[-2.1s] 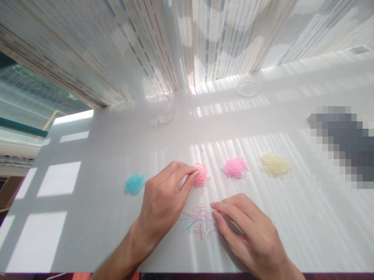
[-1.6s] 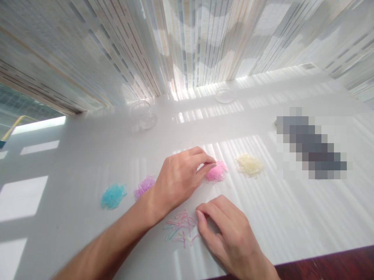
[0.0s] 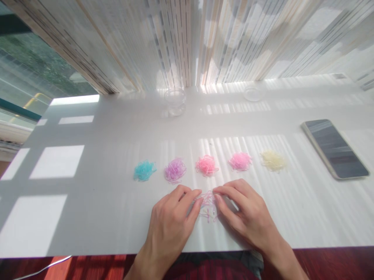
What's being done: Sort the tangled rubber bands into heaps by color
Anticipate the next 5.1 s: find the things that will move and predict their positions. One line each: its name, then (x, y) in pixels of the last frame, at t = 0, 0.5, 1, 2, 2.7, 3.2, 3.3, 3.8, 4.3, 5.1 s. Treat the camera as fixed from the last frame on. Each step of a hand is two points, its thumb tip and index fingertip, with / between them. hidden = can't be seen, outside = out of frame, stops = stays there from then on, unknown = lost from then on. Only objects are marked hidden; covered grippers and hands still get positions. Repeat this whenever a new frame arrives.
coral pink rubber band: hidden (208, 199) (213, 200) (208, 155) hidden hidden hidden hidden hidden hidden
coral pink rubber band: hidden hidden hidden hidden hidden (200, 202) (201, 201) (210, 204) (201, 172) (206, 154)
left hand: (197, 199)/(201, 193) (201, 197)/(206, 200) (204, 203)/(212, 203) (201, 153)/(201, 154) (194, 191)/(199, 187) (193, 200)/(194, 206) (192, 201)/(195, 207) (202, 206)/(207, 209) (191, 173)/(193, 173) (197, 156)/(196, 154)
right hand: (220, 196)/(215, 195) (217, 198)/(214, 193) (223, 201)/(218, 200) (231, 197)/(224, 197) (226, 198)/(221, 195) (222, 200)/(218, 204) (222, 200)/(217, 203) (220, 205)/(214, 203) (225, 197)/(222, 196) (229, 196)/(224, 196)

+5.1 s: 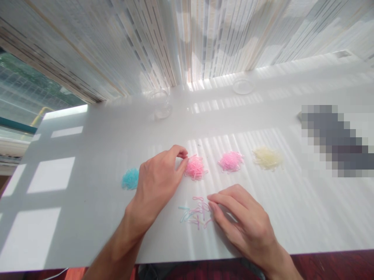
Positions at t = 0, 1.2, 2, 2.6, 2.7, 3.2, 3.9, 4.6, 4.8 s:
coral pink rubber band: hidden (197, 201) (203, 206) (204, 206) (203, 206) (188, 160) (192, 157) (192, 157) hidden
left hand: (183, 160)/(183, 157) (187, 202)/(193, 203) (196, 214)/(197, 211) (193, 216)/(196, 213) (193, 216)/(195, 214) (178, 165)/(182, 166) (178, 161)/(182, 162) (176, 210)/(182, 206) (175, 208)/(180, 209)
right hand: (215, 202)/(208, 203) (206, 206)/(203, 201) (209, 211)/(203, 211) (212, 216)/(202, 219) (213, 216)/(202, 217) (216, 202)/(208, 198) (217, 202)/(209, 200) (213, 215)/(207, 215) (214, 211)/(208, 211)

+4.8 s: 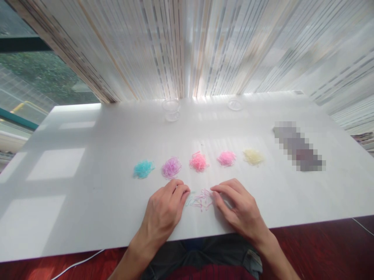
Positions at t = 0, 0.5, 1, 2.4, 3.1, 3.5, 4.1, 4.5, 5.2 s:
turquoise rubber band: (192, 193) (192, 204) (188, 211) (137, 171) hidden hidden hidden hidden hidden
turquoise rubber band: hidden hidden hidden hidden (190, 200) (191, 199) (206, 197) stops
left hand: (185, 191)/(188, 193) (185, 207)/(188, 206) (183, 214)/(185, 214) (131, 177)/(131, 171) (183, 204)/(186, 205) (186, 199)/(188, 201) (200, 201)/(201, 195) (201, 200)/(204, 198) (202, 202)/(205, 201)
right hand: (217, 192)/(212, 192) (199, 206)/(195, 207) (193, 213)/(190, 216) (215, 190)/(212, 192) (216, 191)/(213, 193) (215, 194)/(211, 194) (213, 199)/(209, 200) (211, 201)/(208, 197) (213, 201)/(211, 201)

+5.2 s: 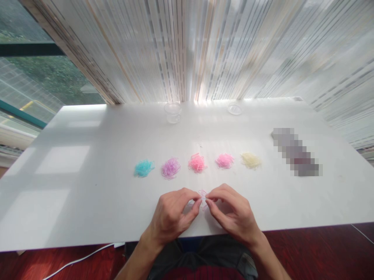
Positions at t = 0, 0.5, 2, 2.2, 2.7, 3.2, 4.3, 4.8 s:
turquoise rubber band: hidden hidden (192, 201) (192, 201) (190, 201) (198, 202) (200, 200) (201, 199)
left hand: (199, 201)/(201, 201) (197, 200)/(199, 200) (185, 199)/(187, 193) (188, 200)/(191, 199) (182, 202)/(185, 206) (191, 206)/(195, 209) (196, 204)/(198, 201) (195, 204)/(197, 203)
right hand: (209, 200)/(207, 201) (206, 202)/(205, 198) (215, 190)/(209, 191) (215, 191)/(209, 192) (213, 192)/(209, 193) (206, 202)/(202, 198) (207, 202)/(202, 200) (208, 202)/(204, 201)

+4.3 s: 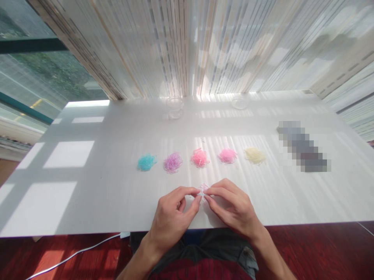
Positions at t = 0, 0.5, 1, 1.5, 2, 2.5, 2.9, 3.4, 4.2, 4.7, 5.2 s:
turquoise rubber band: (202, 194) (202, 193) (203, 195) (203, 194) (139, 168) (142, 167) hidden hidden hidden hidden hidden
purple rubber band: hidden hidden hidden hidden hidden hidden (195, 191) (198, 193) (206, 188) (172, 163) (170, 165)
left hand: (198, 198)/(200, 195) (196, 198)/(199, 197) (198, 197)/(199, 198) (198, 195)/(199, 199) (137, 169)/(138, 169) (139, 169)/(139, 170) (190, 196)/(191, 193) (193, 196)/(196, 197) (200, 191)/(203, 189) (167, 166)/(169, 165) (167, 169)/(168, 166)
right hand: (209, 196)/(204, 194) (210, 196)/(206, 195) (208, 198)/(205, 197) (210, 197)/(206, 198) (210, 195)/(206, 197) (211, 192)/(206, 193) (216, 187)/(209, 187) (208, 197)/(205, 191) (214, 191)/(212, 191) (215, 188)/(212, 188) (214, 188)/(210, 188)

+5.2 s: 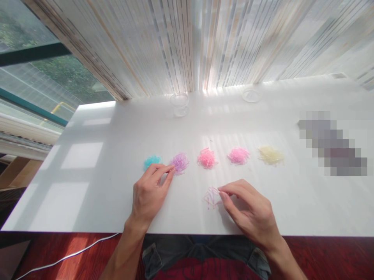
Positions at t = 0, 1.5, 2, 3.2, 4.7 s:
light pink rubber band: hidden hidden (213, 198) (221, 189) (226, 173)
left hand: (172, 171)/(173, 167) (196, 193)/(199, 195) (208, 201)/(212, 202) (213, 193)/(219, 191) (213, 175)/(219, 172)
right hand: (223, 193)/(218, 193) (223, 192)/(218, 191) (219, 200)/(215, 199) (227, 191)/(224, 189) (236, 174)/(232, 172)

